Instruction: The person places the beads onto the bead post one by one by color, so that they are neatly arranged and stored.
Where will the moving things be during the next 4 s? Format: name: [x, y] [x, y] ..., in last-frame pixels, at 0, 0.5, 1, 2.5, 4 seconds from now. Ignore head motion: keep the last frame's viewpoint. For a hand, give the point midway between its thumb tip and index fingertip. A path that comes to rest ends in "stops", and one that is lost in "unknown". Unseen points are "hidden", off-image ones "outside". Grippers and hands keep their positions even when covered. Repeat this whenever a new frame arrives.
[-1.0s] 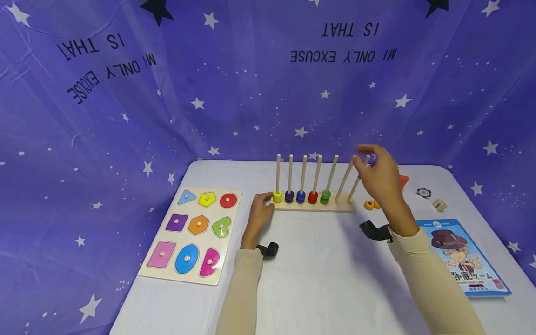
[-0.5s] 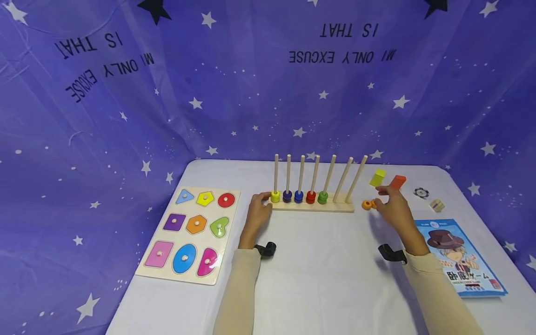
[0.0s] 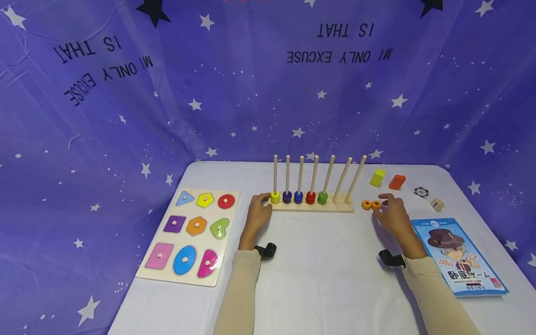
orange bead: [377, 205] [379, 209] [368, 157] [334, 200] [334, 200]
orange bead: [366, 205] [366, 205] [366, 205] [364, 205] [352, 155]
right hand: [378, 206] [378, 209] [367, 158] [365, 207] [352, 155]

